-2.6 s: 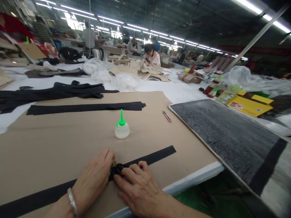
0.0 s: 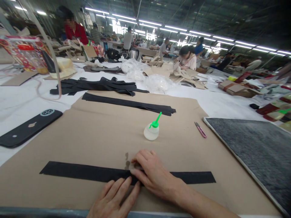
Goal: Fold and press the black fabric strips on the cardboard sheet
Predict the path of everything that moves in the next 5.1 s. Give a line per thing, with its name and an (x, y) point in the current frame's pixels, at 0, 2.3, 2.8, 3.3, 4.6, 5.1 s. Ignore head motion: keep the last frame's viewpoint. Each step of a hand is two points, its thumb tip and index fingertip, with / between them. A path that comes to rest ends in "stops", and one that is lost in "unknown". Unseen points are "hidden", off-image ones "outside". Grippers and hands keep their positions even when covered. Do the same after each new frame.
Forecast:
black fabric strip: (125, 175) outside hidden hidden hidden hidden
left hand: (128, 200)/(138, 186) outside unknown
right hand: (134, 167)/(134, 165) (72, 160)/(61, 146) (208, 192)/(212, 194) outside unknown

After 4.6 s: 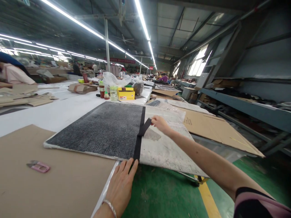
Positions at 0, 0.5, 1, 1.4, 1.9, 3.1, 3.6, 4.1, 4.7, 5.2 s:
black fabric strip: (144, 128) (117, 152) outside hidden hidden hidden hidden hidden hidden hidden
left hand: (125, 176)/(137, 161) (130, 185)/(136, 166) unknown

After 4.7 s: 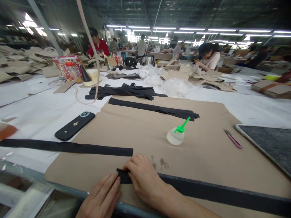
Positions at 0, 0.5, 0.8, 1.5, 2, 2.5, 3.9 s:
black fabric strip: (209, 191) (206, 189) (207, 189) (205, 187) (203, 187) (206, 187) (203, 183)
left hand: (114, 196)/(122, 182) (111, 196)/(120, 182) (111, 192)/(119, 179) (109, 191)/(118, 179) (107, 192)/(117, 179) (107, 191)/(119, 180) (121, 190)/(133, 176)
right hand: (131, 173)/(124, 172) (130, 171)/(123, 173) (129, 172)/(122, 174) (127, 178)/(123, 176) (127, 180)/(118, 175) (134, 172)/(132, 174) (152, 181)/(151, 179)

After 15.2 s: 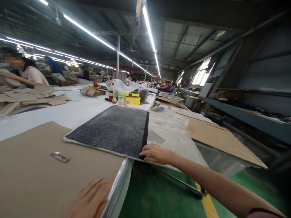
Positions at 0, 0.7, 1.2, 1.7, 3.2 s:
black fabric strip: (146, 131) (149, 128) (161, 107) (144, 100) hidden
right hand: (145, 159)/(140, 156) (146, 152)/(146, 154) (194, 96)/(194, 96) (145, 98)/(144, 99) unknown

